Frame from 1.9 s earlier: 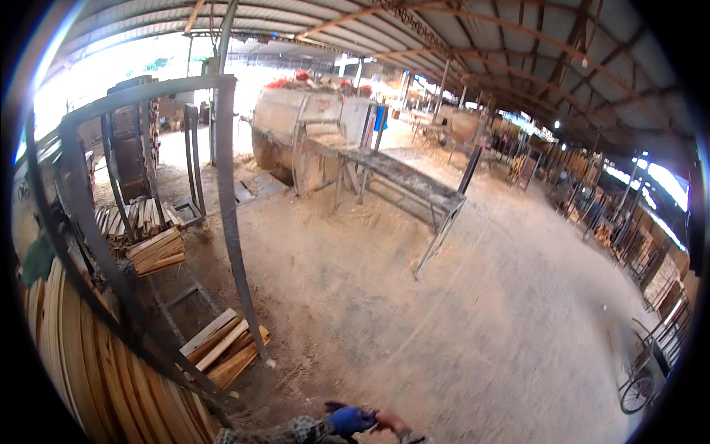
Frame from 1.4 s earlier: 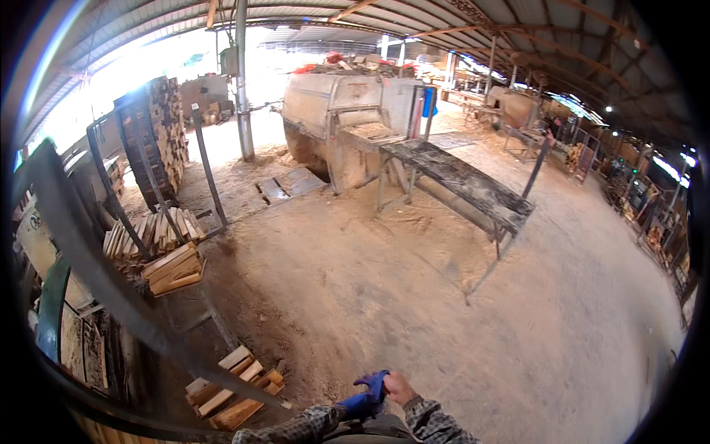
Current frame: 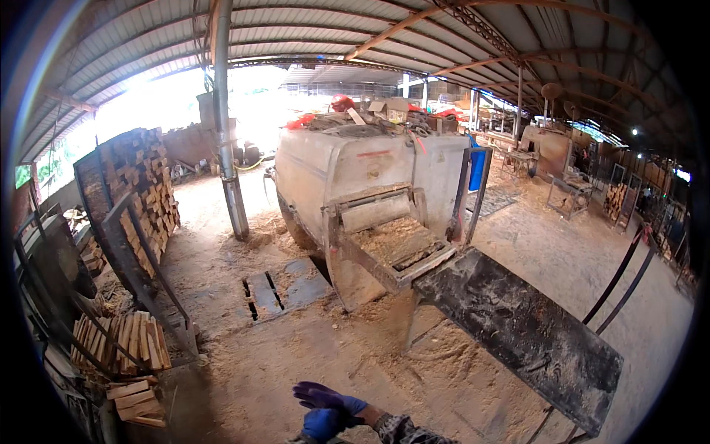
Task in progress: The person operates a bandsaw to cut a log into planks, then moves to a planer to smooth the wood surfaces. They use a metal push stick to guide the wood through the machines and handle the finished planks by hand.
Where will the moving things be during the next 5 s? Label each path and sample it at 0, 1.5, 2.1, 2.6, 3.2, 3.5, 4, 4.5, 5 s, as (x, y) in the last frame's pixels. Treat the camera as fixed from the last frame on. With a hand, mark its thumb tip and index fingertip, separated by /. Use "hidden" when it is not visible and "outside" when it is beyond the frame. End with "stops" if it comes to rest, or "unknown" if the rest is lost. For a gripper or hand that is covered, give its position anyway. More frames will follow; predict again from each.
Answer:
wooden club mallet: hidden (374, 122) (379, 125) (356, 101) (216, 350) outside hidden hidden hidden
left hand: (356, 423)/(345, 414) (323, 269)/(322, 274) (288, 330)/(288, 337) (292, 312)/(294, 319) (291, 423)/(293, 427) outside outside unknown
right hand: (312, 397)/(296, 385) (387, 119)/(390, 114) (390, 126)/(395, 123) (356, 101)/(352, 102) (229, 355)/(233, 359) outside unknown

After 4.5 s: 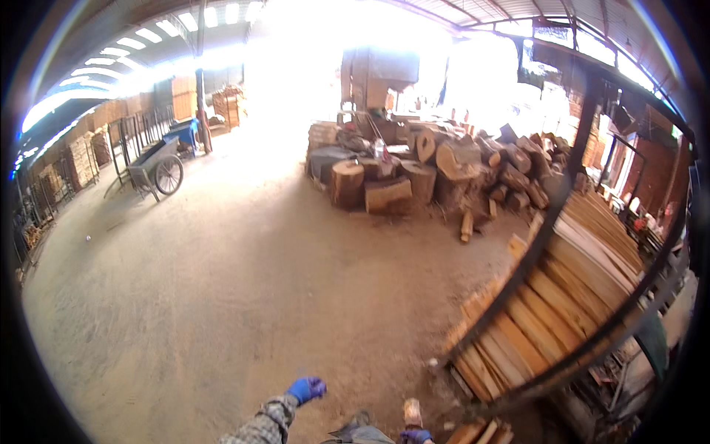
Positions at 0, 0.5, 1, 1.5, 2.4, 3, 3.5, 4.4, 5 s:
wooden club mallet: (413, 418) (430, 330) (466, 288) (493, 255) (541, 233) (581, 247) (599, 265) (625, 292) (647, 308)
left hand: (329, 390)/(329, 395) (308, 359)/(304, 364) (421, 210)/(418, 215) (416, 245)/(414, 252) (507, 212)/(506, 213) (573, 212)/(570, 214) (576, 232)/(574, 233) (643, 253)/(642, 257) (652, 247)/(651, 248)
right hand: (408, 433)/(408, 437) (422, 329)/(418, 334) (459, 285)/(456, 289) (487, 252)/(486, 253) (536, 228)/(535, 229) (578, 240)/(576, 238) (597, 258)/(595, 258) (625, 288)/(624, 289) (645, 304)/(644, 305)

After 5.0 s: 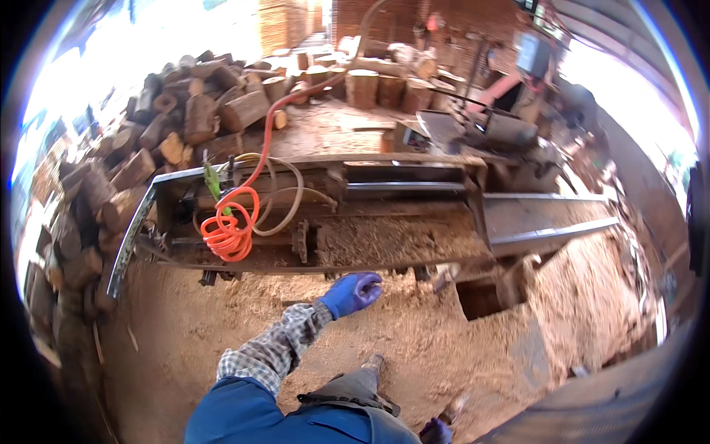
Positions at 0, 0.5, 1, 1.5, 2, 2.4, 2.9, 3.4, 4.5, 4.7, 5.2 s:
wooden club mallet: (451, 411) (447, 393) (441, 374) (399, 383) (420, 383) (439, 403) (529, 293) (531, 234) (596, 191) (593, 173) (584, 172)
long metal ring wrench: hidden hidden hidden hidden hidden hidden (423, 323) (531, 237) (590, 189) (591, 175) (577, 122)
left hand: (378, 293)/(379, 286) (244, 297)/(244, 296) (196, 224)/(193, 219) (174, 222)/(174, 218) (154, 256)/(162, 248) (260, 305)/(256, 294) (418, 335)/(413, 338) (534, 249)/(534, 258) (597, 194)/(596, 191) (598, 184)/(597, 178) (582, 131)/(579, 131)
right hand: (434, 423)/(431, 425) (430, 352)/(430, 358) (423, 376)/(419, 381) (381, 388)/(381, 393) (402, 389)/(399, 394) (422, 405)/(422, 409) (521, 311)/(517, 314) (530, 252)/(531, 252) (593, 200)/(588, 199) (594, 184)/(590, 185) (587, 182)/(583, 183)

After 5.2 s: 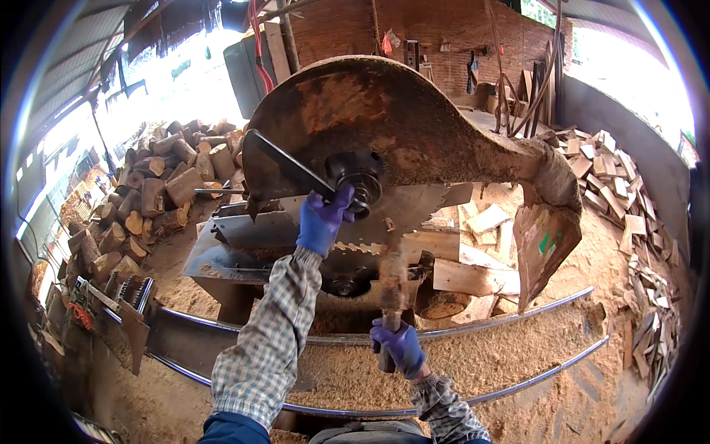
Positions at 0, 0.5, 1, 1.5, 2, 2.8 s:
wooden club mallet: (392, 294) (379, 262) (609, 186) (384, 120) (296, 230) (323, 185)
long metal ring wrench: (308, 175) (308, 169) (311, 167) (322, 180) (328, 178) (320, 193)
left hand: (349, 190)/(345, 192) (344, 173)/(337, 175) (355, 179)/(362, 195) (365, 179)/(373, 195) (370, 180)/(383, 194) (365, 177)/(380, 190)
right hand: (374, 329)/(374, 326) (364, 301)/(366, 300) (582, 201)/(566, 189) (391, 174)/(378, 169) (360, 277)/(354, 249) (353, 243)/(359, 233)

